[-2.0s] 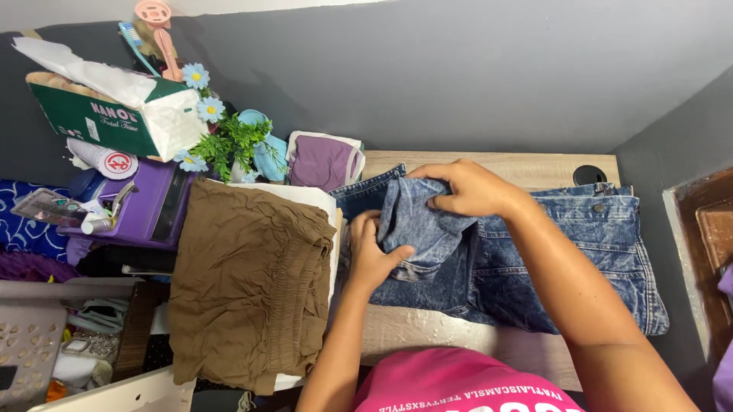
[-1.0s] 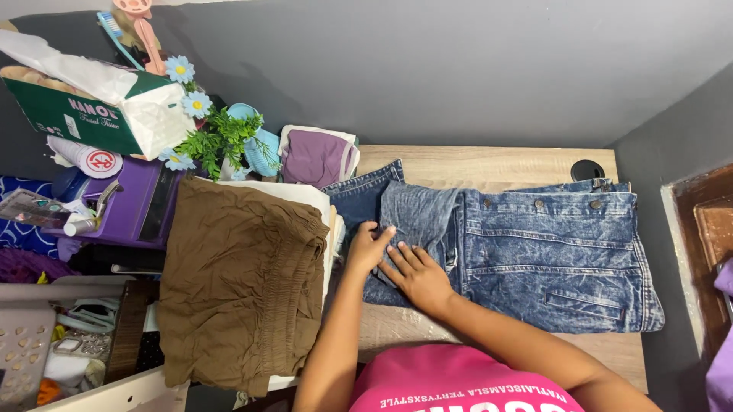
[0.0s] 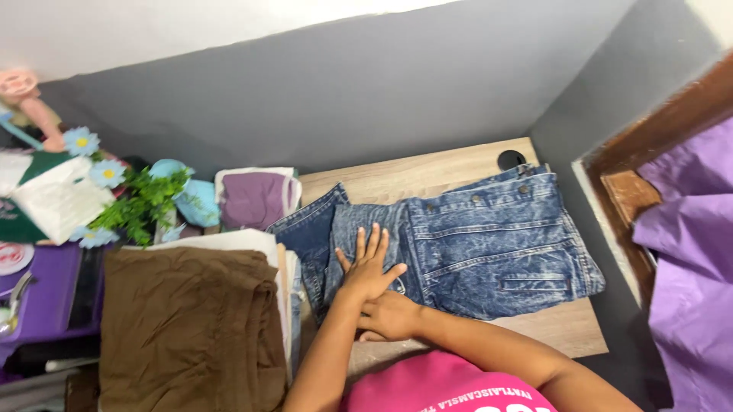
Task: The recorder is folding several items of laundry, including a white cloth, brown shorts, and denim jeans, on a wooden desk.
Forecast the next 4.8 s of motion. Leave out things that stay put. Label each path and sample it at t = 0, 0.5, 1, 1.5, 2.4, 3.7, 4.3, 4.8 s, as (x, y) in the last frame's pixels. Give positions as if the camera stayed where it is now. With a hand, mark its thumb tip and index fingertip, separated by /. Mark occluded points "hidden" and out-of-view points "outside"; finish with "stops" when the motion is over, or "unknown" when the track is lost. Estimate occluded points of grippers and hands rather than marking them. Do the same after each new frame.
blue acid-wash denim jacket: (441, 252) (430, 247) (431, 248) (424, 241) (410, 249) (419, 250) stops
left hand: (404, 264)/(386, 230) (403, 266)/(381, 230) (406, 268)/(381, 230) (436, 306)/(410, 253) stops
right hand: (360, 338)/(349, 318) (494, 269)/(505, 242) (542, 264)/(547, 253) (549, 239)/(549, 248) (530, 292)/(507, 268) (494, 249)/(494, 219) (515, 230)/(518, 211) (503, 247)/(517, 245)

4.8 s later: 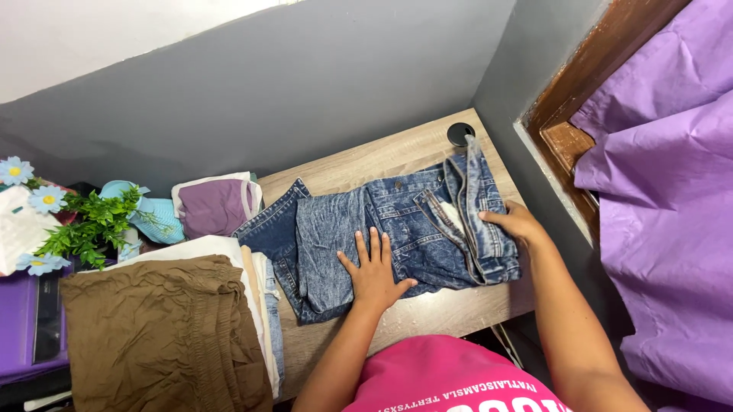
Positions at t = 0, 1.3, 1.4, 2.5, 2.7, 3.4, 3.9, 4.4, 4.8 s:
blue acid-wash denim jacket: (392, 235) (367, 241) (364, 243) (363, 235) (365, 234) (363, 237) (364, 240) (370, 241) (372, 241)
left hand: (413, 283)/(385, 237) (318, 254)/(310, 245) (315, 251)/(305, 246) (352, 289)/(312, 277) (349, 288)/(314, 278) (322, 246)/(298, 243) (300, 218)/(298, 220) (354, 230)/(326, 212) (379, 267)/(345, 251)
right hand: (472, 218)/(485, 215) (353, 293)/(350, 252) (350, 294)/(347, 254) (356, 299)/(341, 253) (378, 311)/(343, 280) (365, 294)/(346, 293) (369, 299)/(347, 301) (383, 256)/(381, 225) (408, 219)/(414, 209)

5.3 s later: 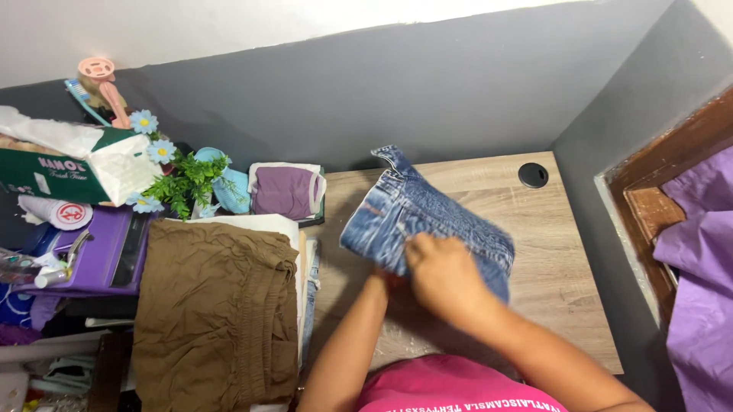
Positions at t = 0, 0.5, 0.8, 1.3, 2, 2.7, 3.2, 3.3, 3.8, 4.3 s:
blue acid-wash denim jacket: (426, 229) (409, 240) (420, 240) (422, 233) (416, 240) (401, 248) (436, 246) stops
left hand: (355, 222)/(381, 221) (376, 261)/(340, 260) (386, 254)/(349, 236) (431, 297)/(396, 245) (383, 234)/(370, 235) (334, 268)/(315, 265) (336, 301)/(322, 289) (339, 299)/(325, 291) (381, 287)/(393, 279) (351, 253)/(315, 230)
right hand: (418, 272)/(412, 254) (453, 229)/(474, 208) (460, 230)/(475, 228) (455, 226)/(460, 217) (496, 221)/(501, 209) (524, 228)/(530, 221) (490, 330)/(486, 250) (484, 320)/(466, 256) (468, 258)/(455, 232) (391, 300)/(383, 274)

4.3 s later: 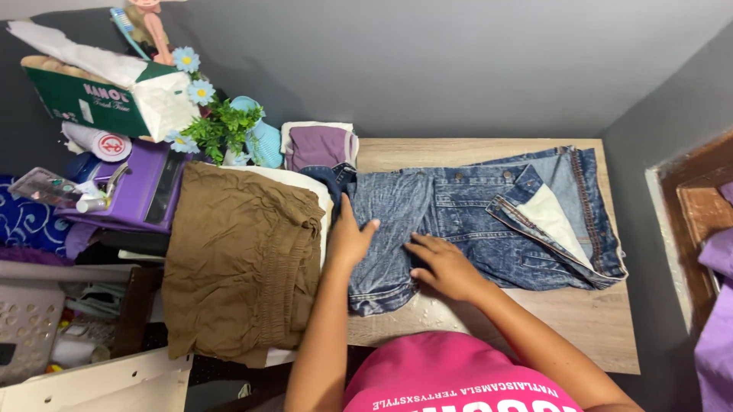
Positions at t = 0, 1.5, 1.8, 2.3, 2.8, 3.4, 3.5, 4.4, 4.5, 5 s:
blue acid-wash denim jacket: (458, 227) (469, 228) (457, 226) (462, 225) (464, 227) (476, 223) (494, 225) (439, 233) stops
left hand: (376, 221)/(342, 194) (422, 257)/(403, 227) (410, 259)/(392, 229) (466, 280)/(456, 242) (464, 286)/(457, 245) (421, 260)/(407, 235) (439, 271)/(427, 241) (391, 250)/(374, 233) (381, 243)/(370, 235) (390, 276)/(371, 248)
right hand: (411, 273)/(405, 246) (413, 235)/(422, 205) (502, 233)/(510, 211) (584, 289)/(616, 278) (588, 256)/(596, 261) (586, 247)/(597, 251) (607, 242)/(624, 240) (416, 303)/(411, 262) (412, 279)/(412, 243) (426, 241)/(424, 232)

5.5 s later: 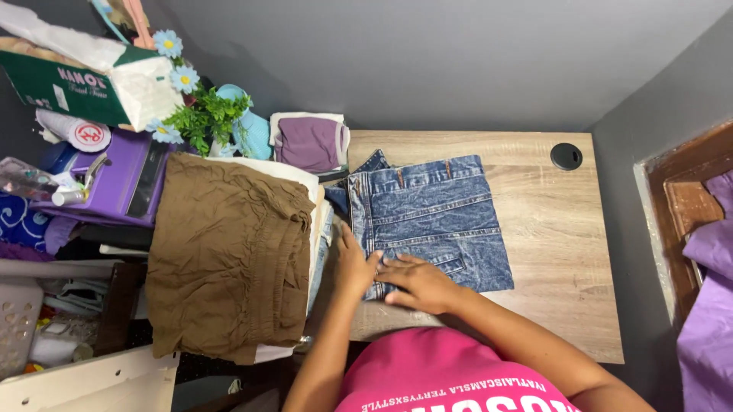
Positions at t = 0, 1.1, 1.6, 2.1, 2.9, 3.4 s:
blue acid-wash denim jacket: (424, 227) (465, 197) (459, 224) (452, 232) (460, 226) (450, 240)
left hand: (379, 252)/(350, 222) (431, 222)/(415, 202) (417, 225)/(391, 199) (409, 220)/(380, 216) (416, 209)/(377, 198) (412, 233)/(397, 223)
right hand: (386, 294)/(378, 277) (483, 241)/(463, 232) (461, 245)/(466, 220) (486, 194)/(518, 172) (510, 173)/(514, 185) (497, 204)/(496, 208)

